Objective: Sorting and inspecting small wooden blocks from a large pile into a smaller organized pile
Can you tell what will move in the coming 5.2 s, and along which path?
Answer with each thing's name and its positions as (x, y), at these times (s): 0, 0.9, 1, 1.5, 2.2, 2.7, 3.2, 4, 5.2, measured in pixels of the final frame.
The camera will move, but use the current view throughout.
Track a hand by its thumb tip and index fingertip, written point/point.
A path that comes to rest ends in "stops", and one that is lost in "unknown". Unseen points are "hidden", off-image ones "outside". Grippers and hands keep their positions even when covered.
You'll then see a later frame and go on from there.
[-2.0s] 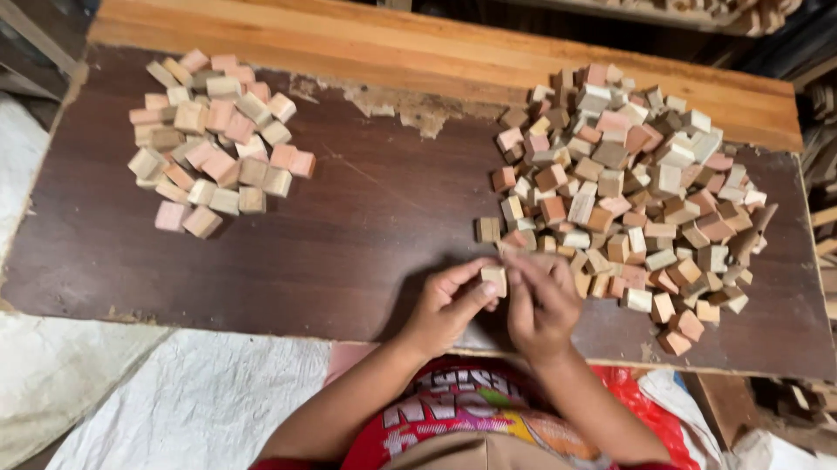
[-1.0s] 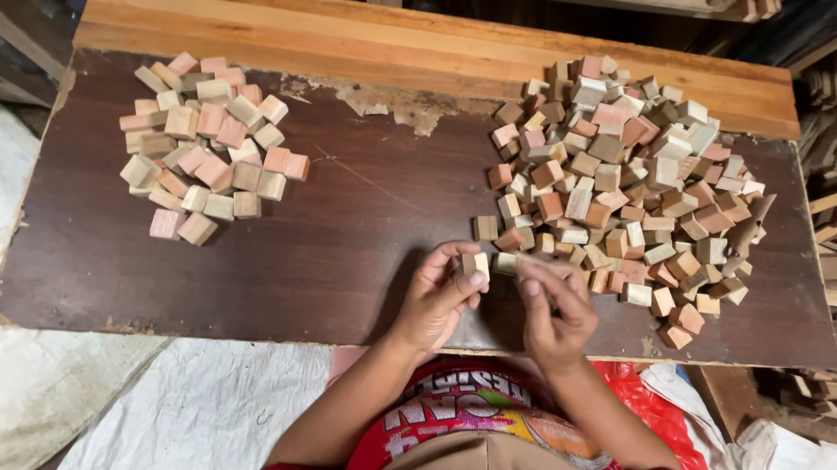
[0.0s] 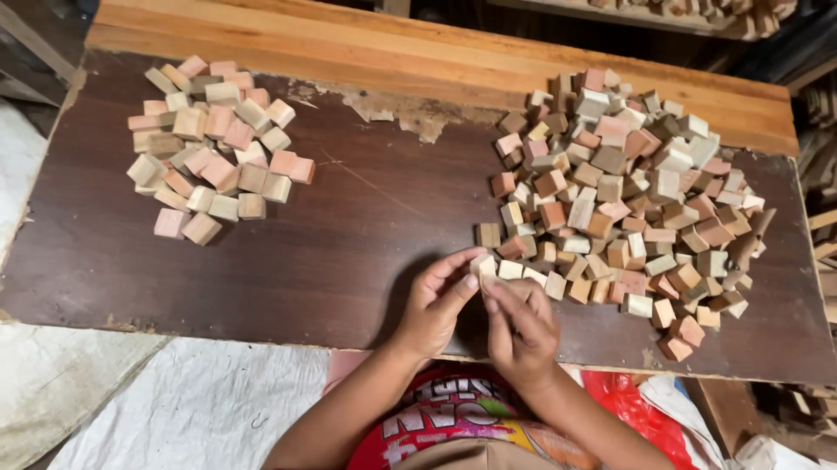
pale cream wooden block: (483, 269) (483, 276) (485, 279) (477, 276) (477, 285) (473, 277) (479, 284) (470, 271) (258, 159)
small folded piece of sandpaper: (505, 283) (509, 265) (508, 263) (509, 287) (532, 253) (507, 296) (498, 277) (503, 272) (308, 113)
left hand: (477, 278)/(482, 252) (485, 284)/(482, 252) (490, 284)/(486, 253) (479, 289)/(471, 254) (475, 294)/(466, 271) (467, 275)/(464, 259) (476, 288)/(476, 271) (471, 279)/(461, 266) (282, 215)/(258, 201)
right hand: (495, 300)/(492, 283) (505, 283)/(500, 269) (502, 281)/(499, 266) (504, 304)/(496, 293) (527, 263)/(516, 255) (503, 312)/(495, 305) (505, 283)/(487, 281) (501, 284)/(487, 278) (287, 121)/(303, 107)

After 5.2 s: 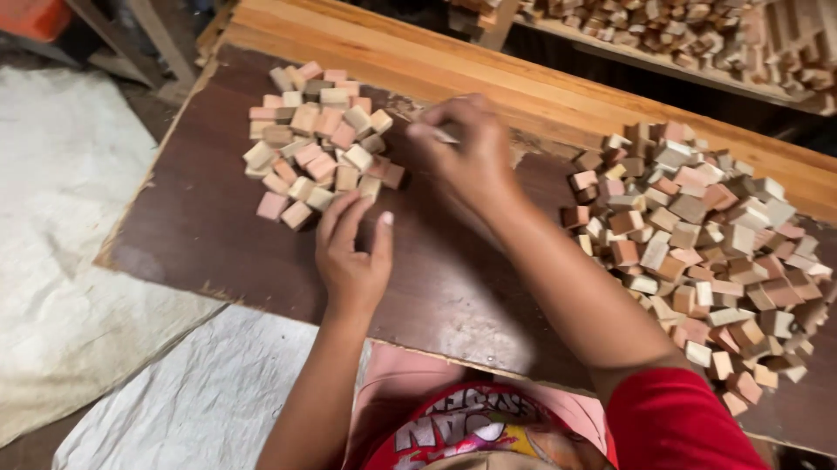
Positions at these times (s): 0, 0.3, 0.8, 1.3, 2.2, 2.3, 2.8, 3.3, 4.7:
salmon pink wooden block: (582, 181) (582, 181) (582, 182) (600, 318) (583, 315) (591, 326) (577, 320) (576, 330) (568, 322)
small folded piece of sandpaper: (428, 127) (689, 179) (655, 304) (613, 300) (601, 314) (614, 287) (604, 316) (598, 318) (591, 309)
left hand: (386, 214)/(370, 198) (545, 201)/(565, 182) (573, 198)/(578, 178) (602, 340)/(603, 299) (596, 338)/(596, 301) (598, 349)/(598, 305) (584, 345)/(579, 301) (583, 351)/(579, 304) (574, 338)/(563, 302)
right hand: (408, 132)/(424, 122) (690, 191)/(678, 190) (653, 311)/(657, 295) (617, 309)/(612, 295) (590, 325)/(587, 322) (617, 293)/(612, 285) (602, 326)/(593, 316) (595, 326)/(586, 318) (593, 315)/(582, 309)

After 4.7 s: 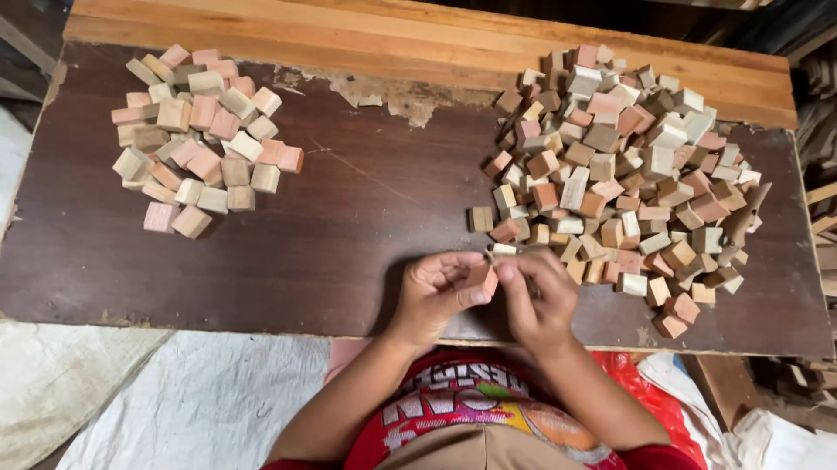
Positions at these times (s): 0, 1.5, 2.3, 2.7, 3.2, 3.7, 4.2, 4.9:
salmon pink wooden block: (483, 278) (479, 288) (479, 288) (482, 276) (481, 282) (477, 277) (455, 273) (474, 279)
small folded piece of sandpaper: (502, 261) (507, 283) (502, 279) (502, 281) (529, 242) (508, 278) (530, 273) (499, 268)
left hand: (491, 293)/(480, 258) (498, 313)/(476, 248) (494, 301)/(491, 272) (493, 290)/(483, 267) (484, 292)/(479, 274) (478, 285)/(480, 268) (458, 272)/(462, 254) (482, 289)/(477, 287)
right hand: (504, 267)/(494, 263) (514, 303)/(504, 296) (495, 295)/(492, 283) (497, 295)/(491, 289) (519, 254)/(510, 243) (501, 292)/(497, 271) (522, 289)/(515, 273) (499, 276)/(491, 269)

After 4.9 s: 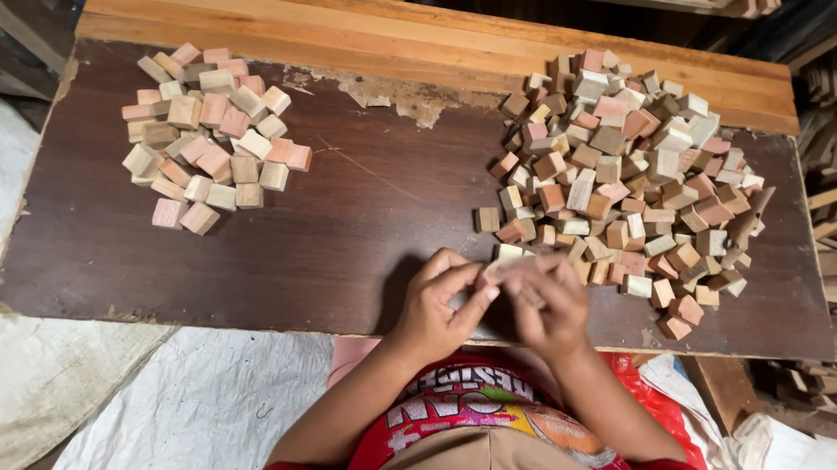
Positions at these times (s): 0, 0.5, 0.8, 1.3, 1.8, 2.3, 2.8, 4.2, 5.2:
salmon pink wooden block: (484, 279) (487, 285) (487, 281) (490, 281) (488, 284) (481, 283) (416, 233) (239, 122) (239, 122)
brown wooden block: (487, 219) (487, 219) (487, 219) (487, 219) (487, 219) (487, 219) hidden hidden (503, 270)
small folded piece of sandpaper: (509, 269) (515, 278) (541, 258) (502, 296) (533, 257) (502, 277) (432, 199) (594, 207) (528, 259)
left hand: (492, 289)/(488, 287) (495, 298)/(498, 281) (498, 312)/(488, 266) (500, 311)/(484, 262) (487, 307)/(477, 261) (475, 299)/(473, 255) (417, 259)/(404, 231) (501, 226)/(506, 220) (512, 288)/(502, 250)
right hand: (508, 277)/(500, 270) (518, 296)/(513, 287) (543, 265)/(535, 256) (500, 309)/(496, 302) (523, 262)/(511, 258) (501, 288)/(493, 277) (410, 247)/(414, 207) (585, 212)/(592, 206) (523, 257)/(516, 257)

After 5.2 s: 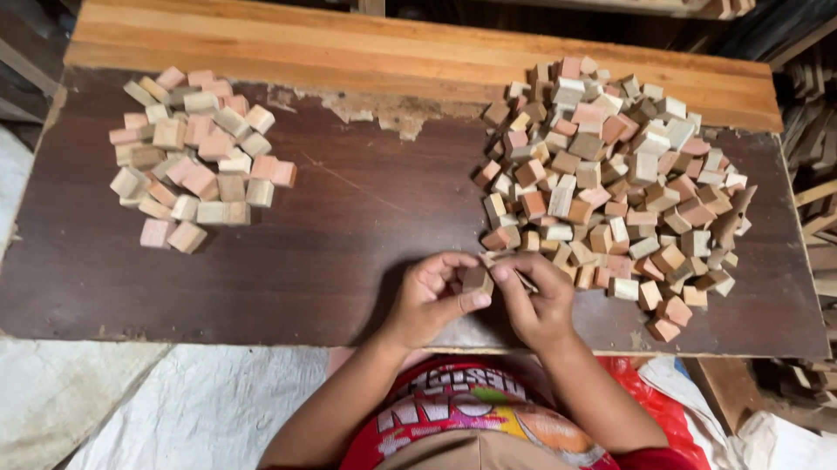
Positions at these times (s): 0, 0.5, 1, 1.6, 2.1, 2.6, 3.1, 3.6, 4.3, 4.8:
brown wooden block: (477, 281) (473, 275) (471, 276) (471, 284) (459, 281) (451, 275) (466, 284) (461, 282) (464, 281) (480, 294)
small folded piece of sandpaper: (505, 268) (512, 234) (529, 267) (501, 255) (486, 266) (479, 260) (495, 251) (484, 263) (499, 265) (503, 233)
left hand: (489, 297)/(479, 259) (481, 292)/(474, 252) (480, 295)/(475, 259) (484, 303)/(476, 267) (470, 293)/(464, 264) (465, 278)/(459, 254) (472, 295)/(466, 264) (471, 297)/(459, 260) (475, 300)/(466, 264) (480, 313)/(475, 272)
right hand: (499, 266)/(493, 266) (535, 283)/(519, 224) (498, 271)/(523, 293) (492, 284)/(504, 280) (478, 289)/(473, 277) (471, 283)/(467, 273) (482, 272)/(482, 261) (480, 282)/(475, 276) (489, 290)/(486, 283) (498, 252)/(495, 250)

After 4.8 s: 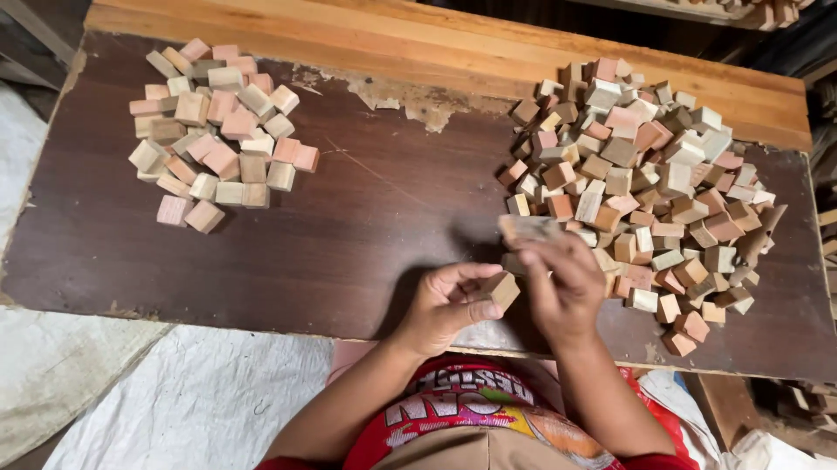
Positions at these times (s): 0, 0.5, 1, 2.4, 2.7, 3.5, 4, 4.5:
brown wooden block: (500, 291) (492, 283) (479, 276) (494, 290) (484, 274) (493, 292) (485, 288) (477, 293)
small folded piece of sandpaper: (528, 231) (510, 252) (521, 241) (525, 262) (506, 298) (519, 241) (545, 249) (505, 276)
left hand: (498, 311)/(494, 268) (491, 295)/(489, 266) (493, 288)/(483, 266) (506, 299)/(506, 286) (489, 279)/(494, 266) (489, 285)/(501, 294) (499, 302)/(483, 278) (504, 305)/(488, 294)
right hand: (521, 250)/(518, 248) (509, 273)/(507, 269) (515, 258)/(512, 251) (514, 286)/(507, 276) (503, 313)/(497, 311) (516, 262)/(514, 256) (547, 274)/(538, 268) (512, 294)/(505, 289)

